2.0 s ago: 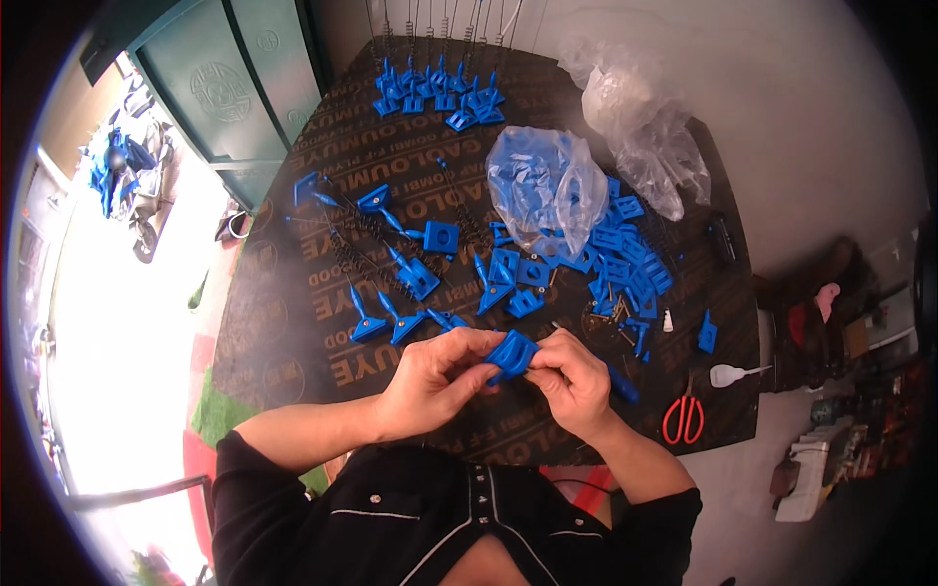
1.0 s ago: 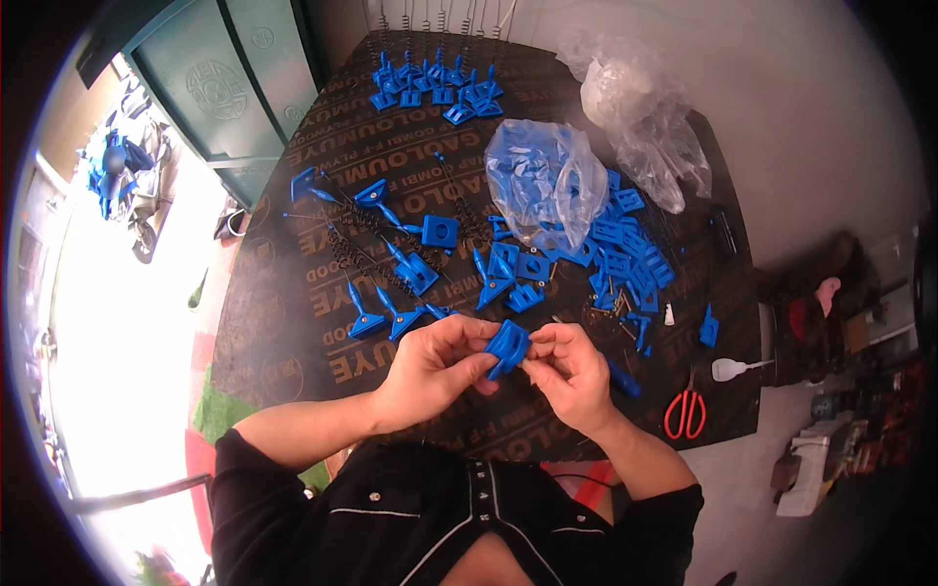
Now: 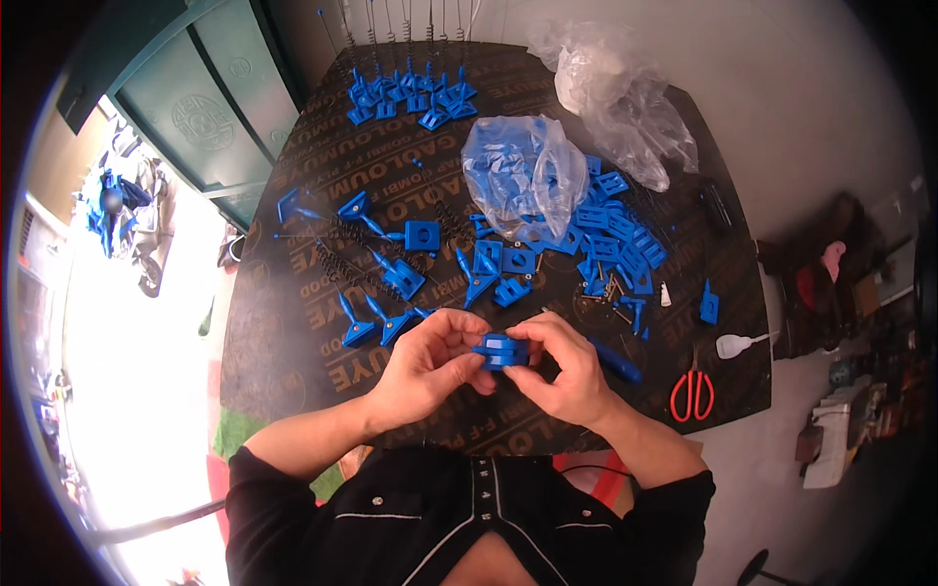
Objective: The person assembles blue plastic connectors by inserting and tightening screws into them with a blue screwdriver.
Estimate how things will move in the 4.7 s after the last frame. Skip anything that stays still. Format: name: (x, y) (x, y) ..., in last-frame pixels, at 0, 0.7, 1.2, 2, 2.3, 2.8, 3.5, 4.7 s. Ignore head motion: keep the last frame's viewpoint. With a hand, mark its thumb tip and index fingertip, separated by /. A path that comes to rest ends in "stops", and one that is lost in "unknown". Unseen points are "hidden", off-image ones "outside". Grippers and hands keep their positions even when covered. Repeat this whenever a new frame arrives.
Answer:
blue plastic connector: (501, 350) (501, 353) (493, 365) (497, 374) (500, 379) (506, 390) (565, 378) (569, 384)
left hand: (480, 361)/(484, 331) (468, 359)/(489, 338) (453, 345)/(470, 325) (482, 375)/(493, 350) (484, 388)/(491, 356) (496, 409)/(496, 370) (457, 369)/(462, 354) (481, 394)/(479, 386)
right hand: (513, 368)/(515, 333) (509, 370)/(513, 330) (501, 381)/(503, 338) (509, 385)/(510, 335) (506, 384)/(512, 362) (524, 385)/(514, 396) (588, 370)/(566, 378) (592, 377)/(567, 380)

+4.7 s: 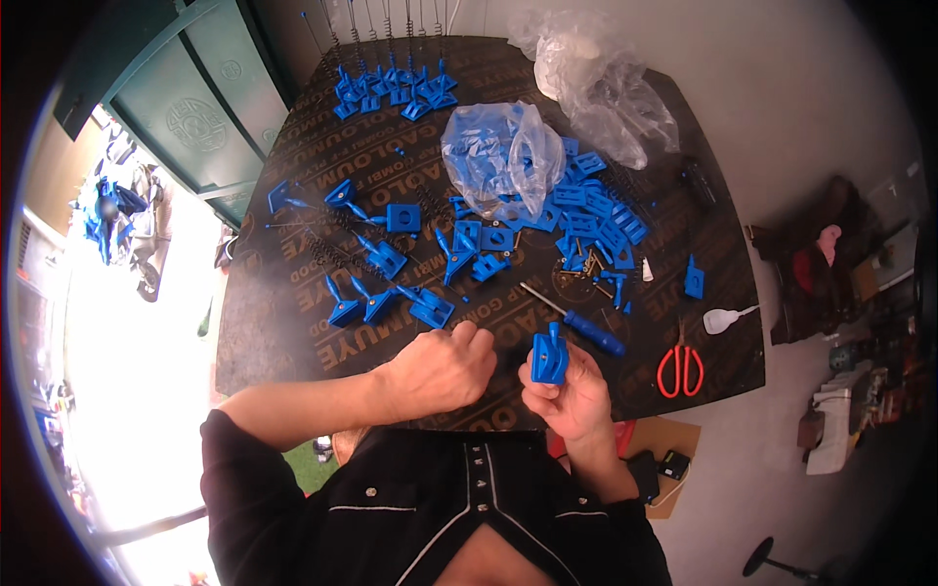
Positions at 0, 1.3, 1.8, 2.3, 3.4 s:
blue plastic connector: (550, 357) (581, 387) (574, 380) (539, 360) (515, 371)
left hand: (465, 372)/(462, 362) (471, 361)/(473, 350) (478, 350)/(475, 340) (489, 366)/(488, 355) (495, 383)/(493, 372)
right hand: (573, 351)/(547, 353) (604, 375)/(576, 393) (594, 371)/(572, 387) (563, 365)/(539, 362) (534, 371)/(521, 361)

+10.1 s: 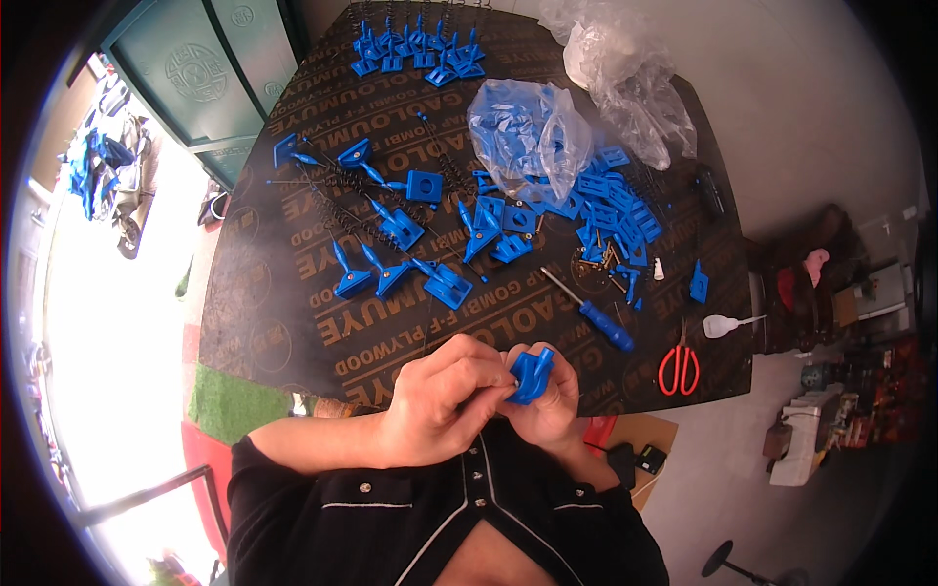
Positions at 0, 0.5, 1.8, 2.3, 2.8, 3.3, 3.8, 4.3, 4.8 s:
blue plastic connector: (532, 375) (533, 375) (538, 367) (537, 371) (537, 370) (533, 370) (522, 361) (510, 355) (516, 354)
small metal nut: (517, 384) hidden (523, 376) (521, 380) (519, 378) (518, 374) (504, 357) (494, 346) (498, 348)
left hand: (507, 392)/(504, 381) (503, 392)/(516, 382) (505, 386)/(512, 377) (512, 389)/(510, 374) (508, 388)/(511, 370) (501, 387)/(509, 371) (497, 365)/(498, 354) (485, 349)/(488, 345) (487, 354)/(486, 351)
right hand: (540, 385)/(526, 366) (543, 386)/(526, 364) (548, 377)/(529, 350) (543, 382)/(527, 365) (544, 378)/(531, 358) (541, 378)/(529, 353) (542, 363)/(522, 361) (529, 359)/(511, 362) (527, 359)/(513, 356)

